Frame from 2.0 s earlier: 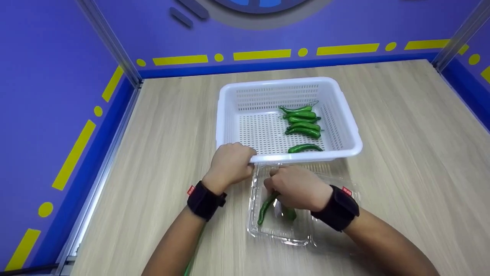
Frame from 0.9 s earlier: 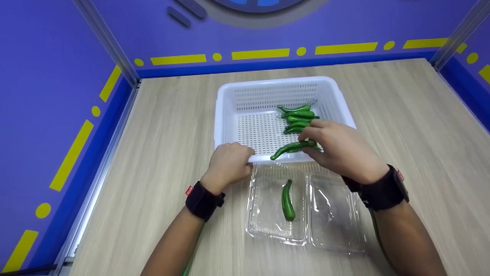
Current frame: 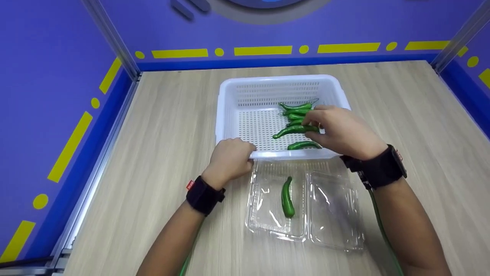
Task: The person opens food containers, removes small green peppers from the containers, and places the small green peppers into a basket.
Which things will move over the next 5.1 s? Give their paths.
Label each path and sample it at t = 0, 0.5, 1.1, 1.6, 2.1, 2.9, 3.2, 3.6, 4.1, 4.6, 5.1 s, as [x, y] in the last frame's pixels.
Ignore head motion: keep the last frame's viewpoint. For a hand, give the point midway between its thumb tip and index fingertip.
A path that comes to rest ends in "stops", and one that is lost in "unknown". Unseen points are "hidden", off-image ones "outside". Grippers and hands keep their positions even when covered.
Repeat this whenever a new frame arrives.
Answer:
right hand: [308, 135] [308, 132] [310, 128] [313, 130] [316, 134] [317, 130] [317, 130] [316, 138] [315, 132] [310, 126] [303, 132]

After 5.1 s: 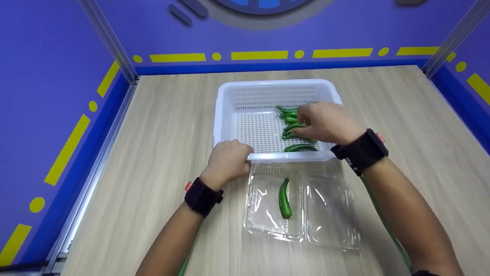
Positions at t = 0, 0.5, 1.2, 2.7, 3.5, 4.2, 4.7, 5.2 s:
thick green pepper: [284, 199] [284, 199] [284, 199] [280, 203] [283, 200] [279, 202] [278, 198] [287, 183]
right hand: [300, 134] [296, 148] [298, 152] [281, 208] [283, 197] [282, 205] [284, 198] [291, 187]

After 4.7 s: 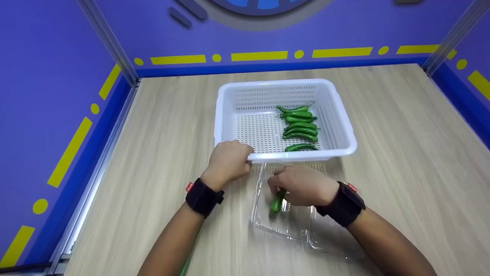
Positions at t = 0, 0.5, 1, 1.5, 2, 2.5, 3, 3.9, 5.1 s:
thick green pepper: [279, 198] [288, 183] [289, 171] [296, 150] [308, 137] [308, 126] [309, 129] [307, 132] [307, 137]
right hand: [285, 198] [291, 186] [292, 176] [301, 154] [311, 142] [314, 131] [315, 134] [317, 137] [319, 135]

